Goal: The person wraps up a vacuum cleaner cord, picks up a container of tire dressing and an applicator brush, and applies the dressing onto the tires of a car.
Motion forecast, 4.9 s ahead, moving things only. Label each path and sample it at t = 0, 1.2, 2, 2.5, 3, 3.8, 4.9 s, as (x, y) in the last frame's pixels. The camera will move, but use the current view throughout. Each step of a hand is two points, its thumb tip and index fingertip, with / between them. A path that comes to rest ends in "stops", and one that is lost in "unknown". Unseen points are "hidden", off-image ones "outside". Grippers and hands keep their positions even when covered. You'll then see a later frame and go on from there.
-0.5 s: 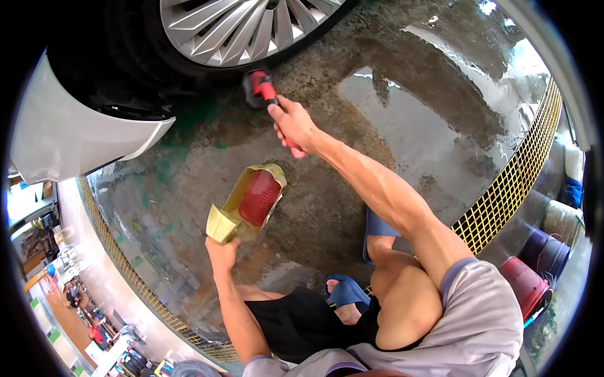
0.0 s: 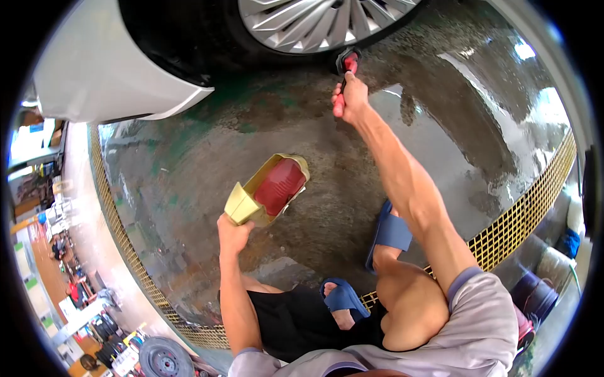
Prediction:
red and black applicator brush: (348, 74) (264, 80) (316, 87) outside (291, 93) outside outside
right hand: (346, 74)/(341, 78) (273, 101)/(280, 76) (319, 99)/(326, 87) (247, 8)/outside (305, 110)/(296, 87) outside/(454, 0) outside/(266, 5)

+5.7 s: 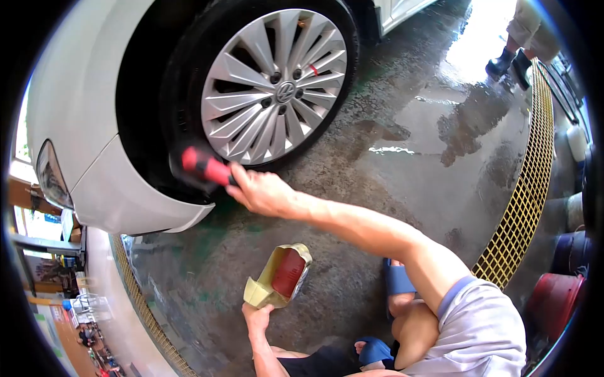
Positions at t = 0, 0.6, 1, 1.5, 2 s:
red and black applicator brush: (217, 172) (383, 110) (364, 39) (372, 75) (368, 39)
right hand: (236, 187)/(238, 165) (384, 123)/(394, 120) (375, 58)/(382, 38) (368, 86)/(376, 80) (365, 44)/(366, 55)

